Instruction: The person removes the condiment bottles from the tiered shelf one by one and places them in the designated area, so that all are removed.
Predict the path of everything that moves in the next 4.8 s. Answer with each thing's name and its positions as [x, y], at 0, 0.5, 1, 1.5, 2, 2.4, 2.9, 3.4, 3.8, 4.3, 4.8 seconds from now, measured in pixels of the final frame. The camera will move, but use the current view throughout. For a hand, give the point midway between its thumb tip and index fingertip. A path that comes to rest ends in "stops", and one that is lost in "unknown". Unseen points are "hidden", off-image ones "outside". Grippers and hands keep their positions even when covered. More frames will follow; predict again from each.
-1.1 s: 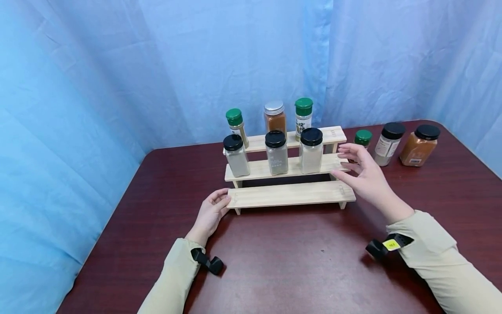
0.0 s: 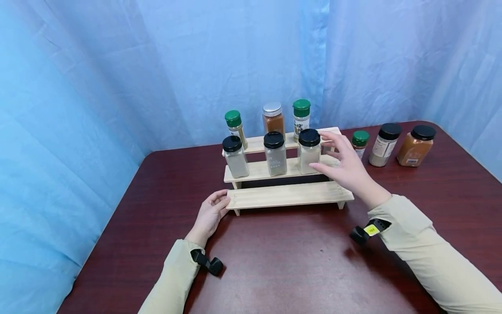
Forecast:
black-lidded square jar of cream powder: [309, 151] [309, 151] [309, 151] [309, 153] [316, 158] [326, 162] [340, 165] [358, 165] [365, 167] [375, 163] [376, 162]
right hand: [317, 148] [314, 150] [313, 149] [312, 151] [320, 155] [331, 159] [346, 165] [365, 163] [372, 164] [381, 159] [381, 157]

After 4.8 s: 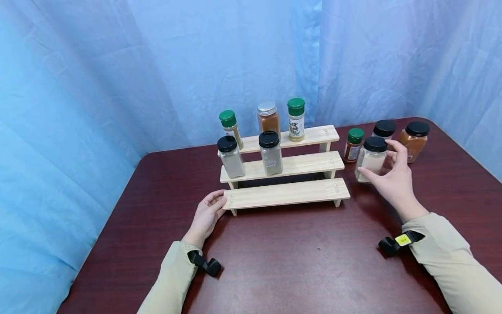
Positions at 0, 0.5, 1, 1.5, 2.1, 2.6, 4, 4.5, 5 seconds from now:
black-lidded square jar of cream powder: [371, 160] [367, 164] [363, 163] [359, 160] stops
right hand: [376, 154] [372, 159] [369, 159] [366, 157] [367, 157] [375, 148] [324, 148] [301, 153] [284, 155]

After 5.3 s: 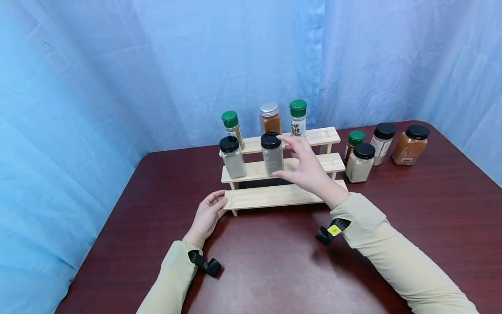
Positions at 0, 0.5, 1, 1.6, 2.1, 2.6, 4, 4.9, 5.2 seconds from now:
black-lidded square jar of dark grey powder: [272, 154] [272, 155] [272, 154] [271, 155] [272, 155] [273, 159] [293, 171] [320, 182] [328, 182]
right hand: [279, 156] [276, 157] [274, 154] [274, 153] [274, 154] [275, 158] [296, 171] [324, 182] [333, 182]

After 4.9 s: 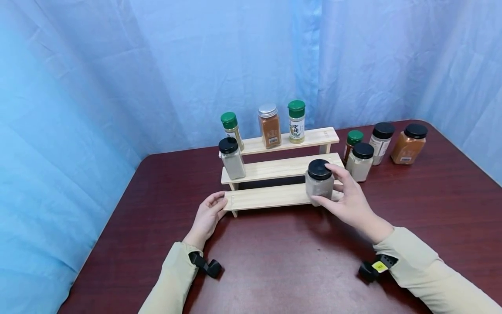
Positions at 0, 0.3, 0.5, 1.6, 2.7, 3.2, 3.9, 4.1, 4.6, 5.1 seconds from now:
black-lidded square jar of dark grey powder: [319, 182] [327, 182] [332, 182] [382, 180] [408, 170] [403, 165] [392, 163] [391, 164] stops
right hand: [323, 182] [332, 182] [337, 181] [388, 179] [413, 162] [409, 157] [397, 155] stops

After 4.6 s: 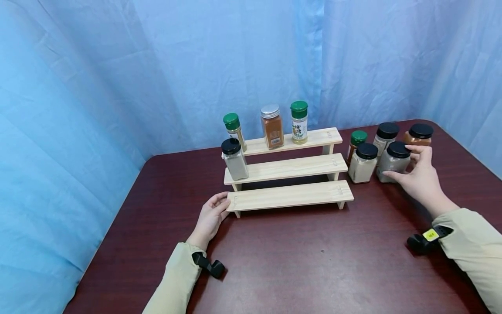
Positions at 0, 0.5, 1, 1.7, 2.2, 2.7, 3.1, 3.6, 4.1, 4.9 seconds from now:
right hand: [401, 157] [400, 156] [400, 156] [398, 148] [355, 167] [314, 171] [276, 178] [257, 167] [241, 159] [237, 158]

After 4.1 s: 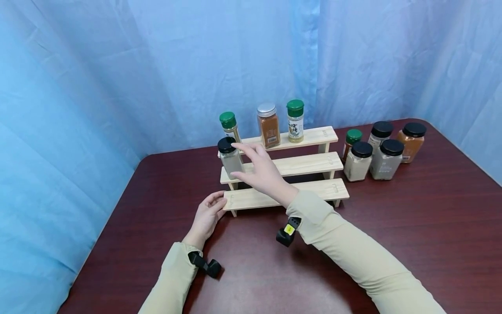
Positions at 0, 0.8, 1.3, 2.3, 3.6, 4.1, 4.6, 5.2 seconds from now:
black-lidded square jar of pale grey powder: [230, 158] [230, 157] [230, 157] [241, 160] [271, 183] [296, 191] [331, 189] [378, 186]
right hand: [237, 158] [234, 157] [233, 156] [244, 160] [277, 188] [303, 196] [338, 193] [388, 186]

